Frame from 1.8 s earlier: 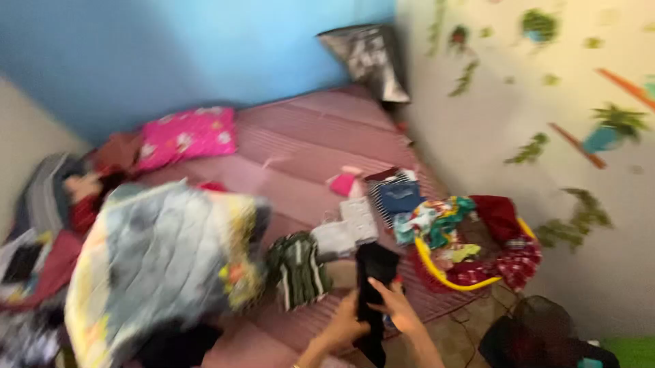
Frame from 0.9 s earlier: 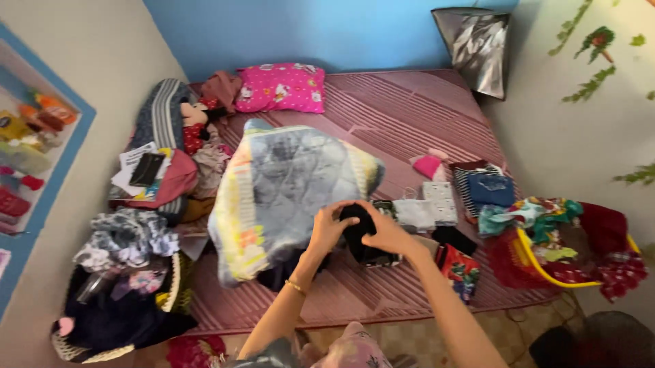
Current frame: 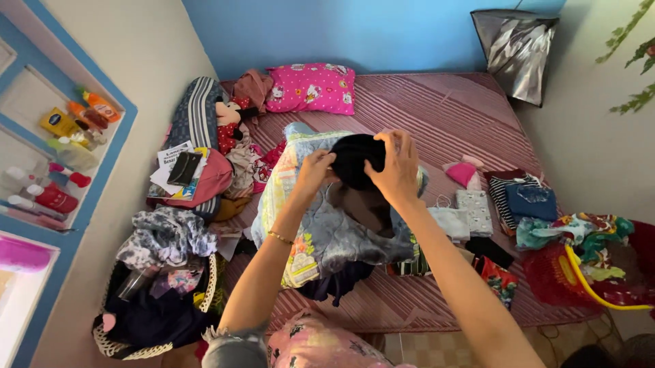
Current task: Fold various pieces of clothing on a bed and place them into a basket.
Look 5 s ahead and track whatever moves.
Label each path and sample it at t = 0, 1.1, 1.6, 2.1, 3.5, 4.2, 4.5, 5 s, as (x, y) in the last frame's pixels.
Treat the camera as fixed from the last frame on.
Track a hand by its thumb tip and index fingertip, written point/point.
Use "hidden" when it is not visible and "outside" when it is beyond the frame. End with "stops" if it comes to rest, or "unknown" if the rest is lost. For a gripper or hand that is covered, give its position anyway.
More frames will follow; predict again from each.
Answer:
black shorts: (362, 179) (372, 136) (346, 177) (341, 189) (353, 206) (343, 190) (337, 188) (332, 190)
left hand: (335, 155)/(338, 159) (307, 102)/(311, 94) (286, 146)/(284, 138) (303, 222)/(298, 228) (309, 256)/(309, 248) (296, 229)/(297, 226) (276, 199)/(278, 198) (288, 208)/(281, 203)
right hand: (366, 161)/(376, 137) (442, 110)/(436, 101) (318, 241)/(326, 226) (378, 218)/(377, 213) (432, 234)/(427, 229) (421, 191)/(418, 184) (386, 148)/(386, 143) (379, 174)/(385, 168)

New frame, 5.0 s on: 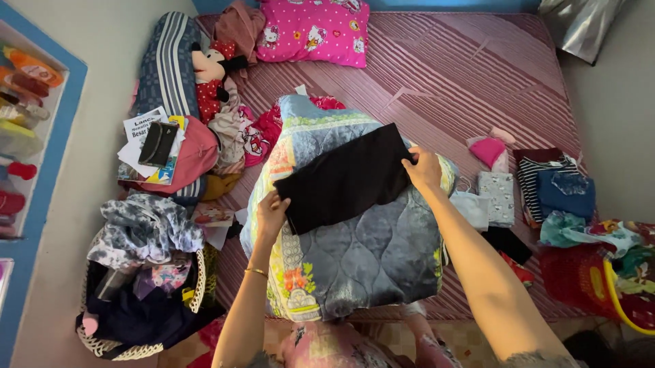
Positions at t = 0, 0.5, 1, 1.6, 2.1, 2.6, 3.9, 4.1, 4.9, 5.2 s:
black shorts: (343, 179) (343, 180) (342, 182) (345, 199) (338, 210) (315, 215) (378, 184) (371, 209) (369, 212) (384, 224)
left hand: (289, 200)/(281, 192) (299, 207)/(277, 206) (289, 197)/(281, 196) (346, 221)/(337, 195) (303, 208)/(315, 203) (298, 215)/(299, 213) (375, 208)/(357, 186) (364, 213)/(352, 199) (331, 221)/(333, 222) (347, 238)/(353, 238)
right hand: (402, 160)/(410, 151) (397, 165)/(414, 156) (400, 177)/(409, 174) (401, 209)/(406, 201) (373, 204)/(373, 189) (292, 269)/(291, 237) (351, 225)/(352, 218) (380, 239)/(383, 242) (364, 241)/(359, 251) (382, 226)/(384, 219)

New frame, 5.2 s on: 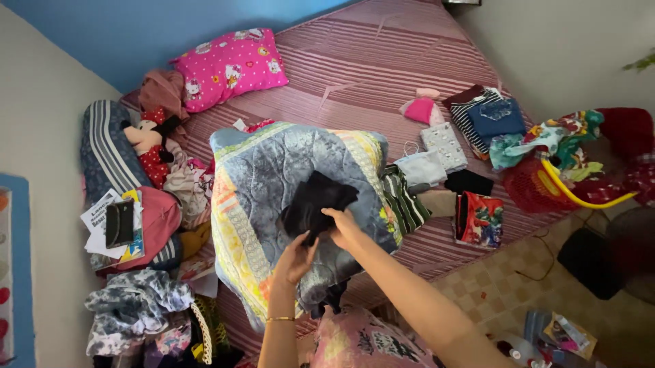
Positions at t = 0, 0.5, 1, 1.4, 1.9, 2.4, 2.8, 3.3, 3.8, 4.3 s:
black shorts: (317, 205) (388, 214) (464, 227) (483, 192) (438, 204) (389, 196) (383, 202) (380, 209) stops
left hand: (302, 232)/(308, 230) (335, 212)/(365, 207) (432, 233)/(427, 206) (457, 206)/(440, 179) (413, 219)/(399, 203) (382, 222)/(371, 201) (388, 245)/(379, 226) (449, 231)/(452, 221) (523, 223)/(533, 210) (509, 225)/(520, 202)
right hand: (322, 209)/(323, 203) (413, 216)/(409, 200) (483, 228)/(493, 215) (498, 194)/(494, 171) (447, 207)/(446, 186) (408, 210)/(402, 190) (404, 234)/(400, 217) (494, 217)/(497, 205) (537, 222)/(541, 212) (518, 206)/(516, 198)

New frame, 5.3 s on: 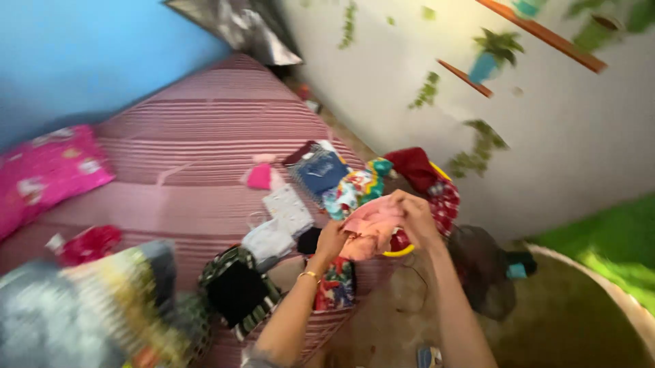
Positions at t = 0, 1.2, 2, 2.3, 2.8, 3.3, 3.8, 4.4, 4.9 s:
pink unicorn T-shirt: (369, 227) (21, 313) (120, 328) (118, 330) (127, 325) (144, 317) (139, 322) (116, 232) (130, 292)
left hand: (352, 234)/(351, 225) outside outside outside outside (70, 319)/(45, 305) (22, 340)/(25, 340) outside (57, 307)/(31, 307)
right hand: (400, 204)/(393, 206) (67, 235)/(82, 240) (204, 306)/(195, 303) (201, 309)/(197, 305) (195, 313)/(203, 304) (134, 269)/(111, 251) (144, 248)/(153, 241) (124, 221)/(123, 213) outside

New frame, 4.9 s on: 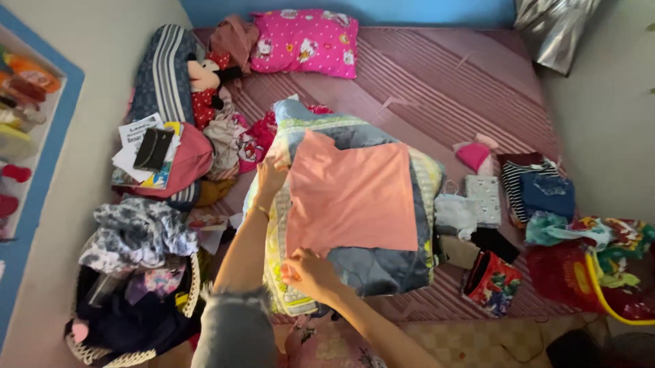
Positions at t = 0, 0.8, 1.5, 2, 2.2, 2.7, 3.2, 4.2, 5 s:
pink unicorn T-shirt: (350, 197) (343, 201) (337, 198) (338, 196) (339, 195) (341, 193) (347, 181) (329, 203) (327, 203)
left hand: (287, 166)/(275, 154) (287, 228)/(277, 229) (280, 254)/(274, 253) (274, 256)/(283, 246) (279, 257)/(280, 246) (281, 250)/(276, 243) (298, 188)/(290, 182) (268, 237)/(264, 231) (325, 256)/(314, 232)
right hand: (285, 281)/(284, 268) (376, 241)/(377, 233) (396, 223)/(401, 217) (387, 244)/(391, 225) (380, 250)/(381, 238) (393, 236)/(394, 235) (398, 193)/(405, 188) (388, 232)/(380, 225) (347, 258)/(347, 235)

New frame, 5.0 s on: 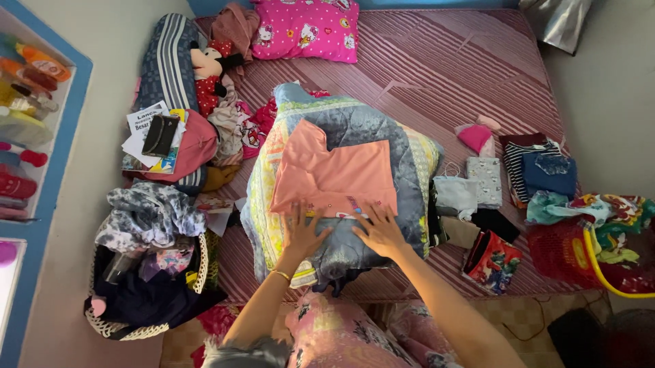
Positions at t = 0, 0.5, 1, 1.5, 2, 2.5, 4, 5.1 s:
pink unicorn T-shirt: (334, 179) (336, 178) (341, 179) (340, 177) (339, 173) (348, 175) (337, 196) (342, 195)
left hand: (332, 230)/(321, 207) (289, 216)/(273, 202) (280, 200)/(274, 200) (284, 198)/(284, 192) (303, 185)/(299, 169) (313, 131)/(309, 116) (278, 182)/(286, 171) (332, 198)/(323, 175)
right hand: (354, 231)/(353, 210) (369, 227)/(377, 203) (364, 224)/(369, 203) (369, 217)/(373, 198) (374, 190)/(372, 178) (380, 154)/(372, 134) (389, 196)/(384, 186) (347, 207)/(346, 184)

